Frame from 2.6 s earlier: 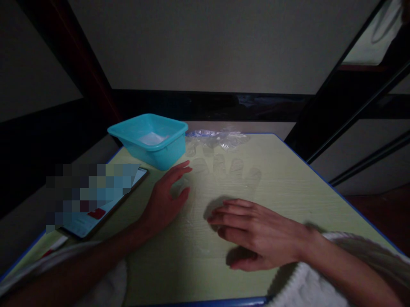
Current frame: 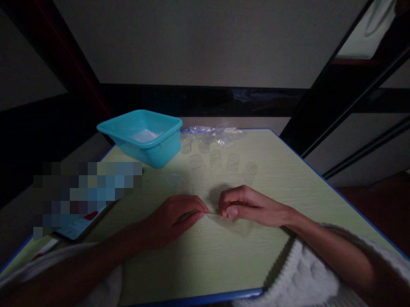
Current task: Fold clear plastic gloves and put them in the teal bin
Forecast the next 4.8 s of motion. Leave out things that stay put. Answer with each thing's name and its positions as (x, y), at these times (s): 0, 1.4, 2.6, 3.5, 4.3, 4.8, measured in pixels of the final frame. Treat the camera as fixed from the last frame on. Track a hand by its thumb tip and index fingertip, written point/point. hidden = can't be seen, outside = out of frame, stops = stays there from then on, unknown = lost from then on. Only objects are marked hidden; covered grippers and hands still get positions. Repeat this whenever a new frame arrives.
clear plastic glove: (216, 193) (217, 197) (233, 197) (221, 177) (224, 181) (218, 180)
left hand: (203, 211)/(208, 218) (202, 211)/(207, 215) (199, 212)/(192, 220) (166, 167)/(168, 161) (196, 207)/(208, 195) (192, 200)/(194, 180)
right hand: (225, 215)/(233, 220) (220, 219)/(226, 216) (247, 182)/(249, 191) (251, 157)/(261, 151) (248, 171)/(242, 160) (236, 192)/(224, 182)

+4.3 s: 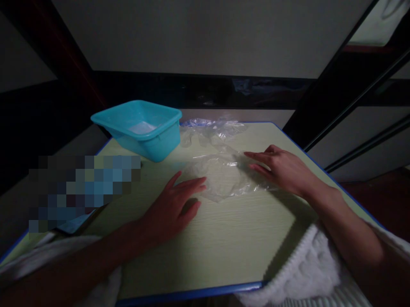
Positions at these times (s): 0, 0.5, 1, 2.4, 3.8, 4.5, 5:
clear plastic glove: (224, 175) (218, 174) (216, 189) (218, 193) (217, 201) (224, 214) (224, 214)
left hand: (196, 202)/(208, 190) (192, 194)/(194, 174) (191, 191)/(197, 177) (168, 170)/(178, 172) (206, 231)/(223, 203) (207, 256)/(224, 222) (206, 258)/(223, 222)
right hand: (250, 165)/(244, 154) (237, 187)/(225, 176) (225, 213)/(210, 192) (226, 210)/(218, 202) (241, 171)/(227, 162) (236, 174)/(223, 170) (247, 170)/(230, 158)

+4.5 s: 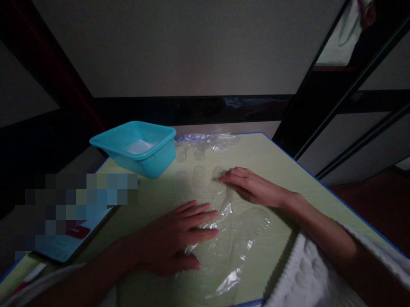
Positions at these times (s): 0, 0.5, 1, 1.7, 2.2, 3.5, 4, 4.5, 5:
clear plastic glove: (221, 229) (220, 229) (222, 228) (216, 224) (216, 218) (217, 218) (219, 219) (218, 219) (219, 213)
left hand: (204, 276)/(221, 237) (204, 279)/(220, 237) (203, 280)/(219, 236) (196, 223)/(199, 193) (196, 219)/(200, 195) (189, 216)/(198, 195) (197, 211)/(201, 188) (205, 217)/(204, 191) (201, 216)/(204, 190)
right hand: (230, 186)/(217, 183) (240, 182)/(223, 171) (244, 165)/(237, 160) (217, 216)/(211, 183) (212, 217)/(221, 183) (215, 191)/(218, 170) (211, 187)/(211, 168) (209, 197)/(202, 176) (210, 189)/(208, 168)

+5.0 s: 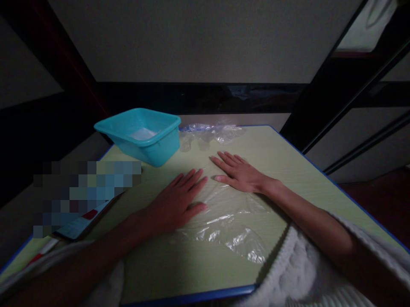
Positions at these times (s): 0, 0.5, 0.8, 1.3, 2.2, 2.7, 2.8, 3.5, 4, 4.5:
right hand: (214, 179)/(212, 158) (215, 175)/(213, 158) (214, 176)/(212, 156) (225, 179)/(228, 156) (216, 175)/(211, 159) (242, 164)/(242, 142) (240, 177)/(240, 154) (229, 181)/(226, 159) (222, 202)/(219, 169) (236, 231)/(214, 177)

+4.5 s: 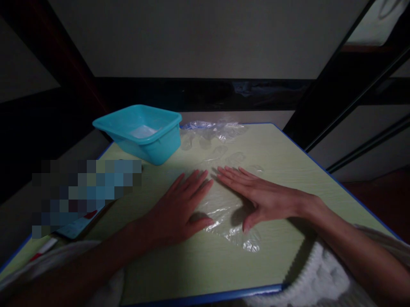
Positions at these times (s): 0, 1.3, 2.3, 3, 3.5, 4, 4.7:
clear plastic glove: (221, 196) (220, 196) (219, 197) (220, 196) (221, 193) (220, 192) (217, 187)
left hand: (211, 220)/(212, 184) (209, 238)/(217, 193) (206, 209)/(212, 185) (204, 212)/(216, 188) (202, 206)/(214, 195) (204, 208)/(215, 199) (205, 213)/(214, 191)
right hand: (238, 232)/(216, 176) (243, 250)/(217, 182) (228, 228)/(213, 182) (238, 241)/(213, 192) (264, 257)/(262, 252) (262, 242)/(260, 251) (228, 187)/(226, 179)

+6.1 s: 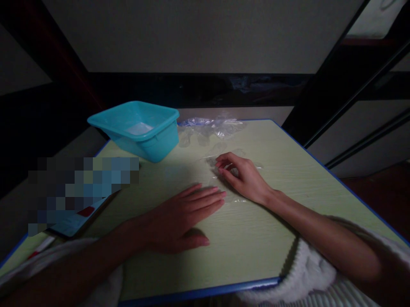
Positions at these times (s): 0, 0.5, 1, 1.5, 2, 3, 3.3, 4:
clear plastic glove: (217, 181) (215, 180) (215, 180) (215, 181) (213, 186) (215, 191) (217, 191) (216, 186)
left hand: (213, 246)/(228, 203) (215, 257)/(224, 204) (212, 259)/(227, 204) (217, 264)/(226, 207) (185, 208)/(200, 193) (193, 215)/(207, 214) (193, 214)/(207, 214) (196, 211)/(207, 210)
right hand: (221, 170)/(216, 166) (220, 175)/(214, 172) (220, 175)/(214, 171) (220, 176)/(214, 173) (236, 173)/(220, 163) (233, 175)/(221, 169) (227, 184)/(217, 171) (237, 179)/(224, 162)

